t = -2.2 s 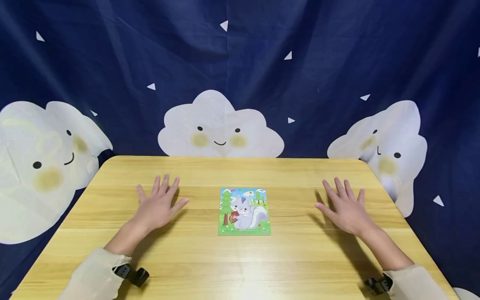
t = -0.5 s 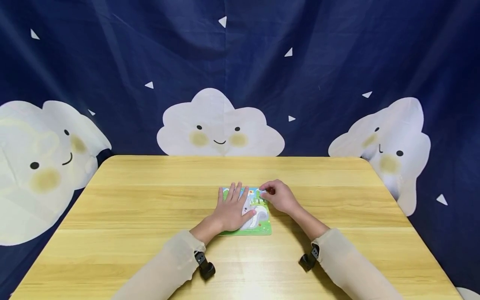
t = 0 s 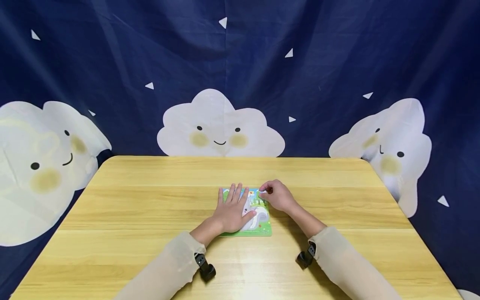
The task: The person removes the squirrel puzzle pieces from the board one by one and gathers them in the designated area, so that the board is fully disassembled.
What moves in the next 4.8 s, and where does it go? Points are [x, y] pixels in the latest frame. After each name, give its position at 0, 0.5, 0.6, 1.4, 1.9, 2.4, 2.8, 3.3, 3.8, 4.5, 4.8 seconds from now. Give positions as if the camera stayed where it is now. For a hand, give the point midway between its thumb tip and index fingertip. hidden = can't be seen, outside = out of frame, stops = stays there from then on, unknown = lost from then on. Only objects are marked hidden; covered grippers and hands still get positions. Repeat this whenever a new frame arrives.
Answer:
corner puzzle piece with small trees and sky: [258, 197] [258, 197] [258, 196] [264, 193] [290, 189] [311, 193] [319, 197] stops
right hand: [259, 195] [259, 194] [260, 193] [268, 187] [293, 183] [314, 187] [322, 190] [322, 189] [296, 186] [254, 196] [252, 199]

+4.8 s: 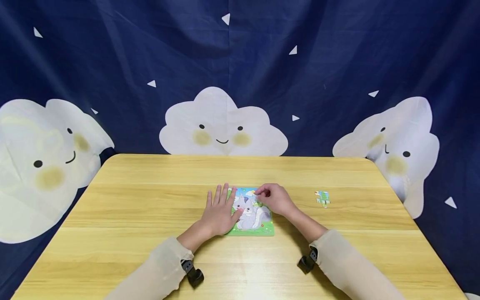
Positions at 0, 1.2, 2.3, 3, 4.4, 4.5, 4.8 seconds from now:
blue sky puzzle piece with cloud: [247, 193] [246, 193] [280, 184] [302, 190] [302, 196] stops
left hand: [238, 198] [237, 198] [238, 198] [238, 198] [229, 193] [224, 195] [223, 200]
right hand: [255, 198] [254, 197] [289, 185] [311, 190] [270, 190] [257, 192] [239, 195]

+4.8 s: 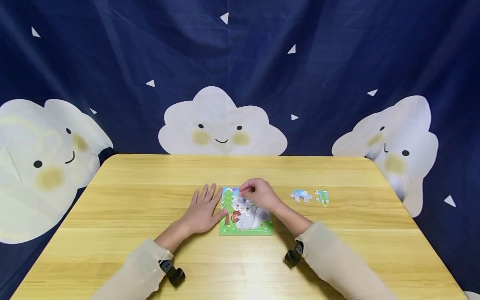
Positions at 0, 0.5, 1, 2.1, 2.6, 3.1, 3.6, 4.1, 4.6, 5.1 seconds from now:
corner puzzle piece with pine treetop: [230, 196] [230, 196] [230, 196] [230, 196] [232, 194] [253, 188] [276, 190] [280, 194] stops
right hand: [239, 194] [238, 198] [237, 201] [234, 206] [236, 199] [257, 193] [279, 196] [285, 198] [273, 197] [263, 206]

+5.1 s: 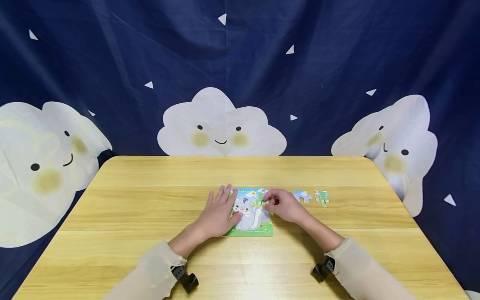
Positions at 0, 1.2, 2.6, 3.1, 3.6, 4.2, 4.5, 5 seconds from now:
puzzle piece with squirrel tail: [261, 211] [261, 211] [260, 210] [260, 210] [262, 205] [289, 205] [310, 209] [329, 219]
left hand: [238, 202] [251, 209] stops
right hand: [262, 206] [263, 210] [264, 207] [264, 205] [266, 198] [293, 199] [314, 203] [334, 213]

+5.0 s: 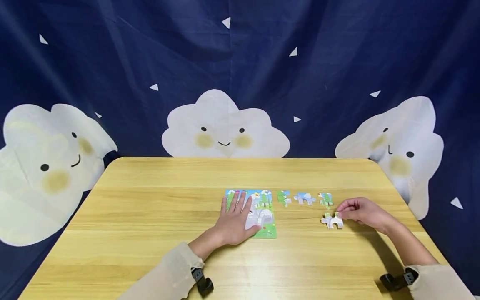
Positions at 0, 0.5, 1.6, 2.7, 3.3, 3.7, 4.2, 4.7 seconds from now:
left hand: [254, 211] [254, 212] [233, 208] [238, 212] stops
right hand: [338, 215] [337, 213] [259, 205] [251, 209] stops

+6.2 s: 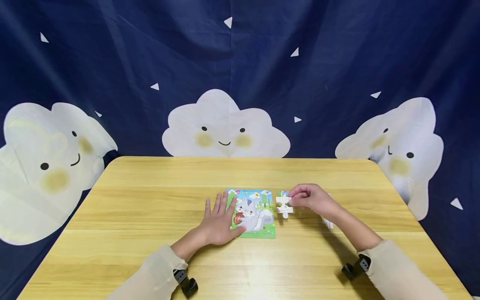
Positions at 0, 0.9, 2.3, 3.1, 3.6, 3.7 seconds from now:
puzzle piece with squirrel face: [284, 206] [311, 219] stops
right hand: [289, 201] [315, 215] [246, 210] [244, 213] stops

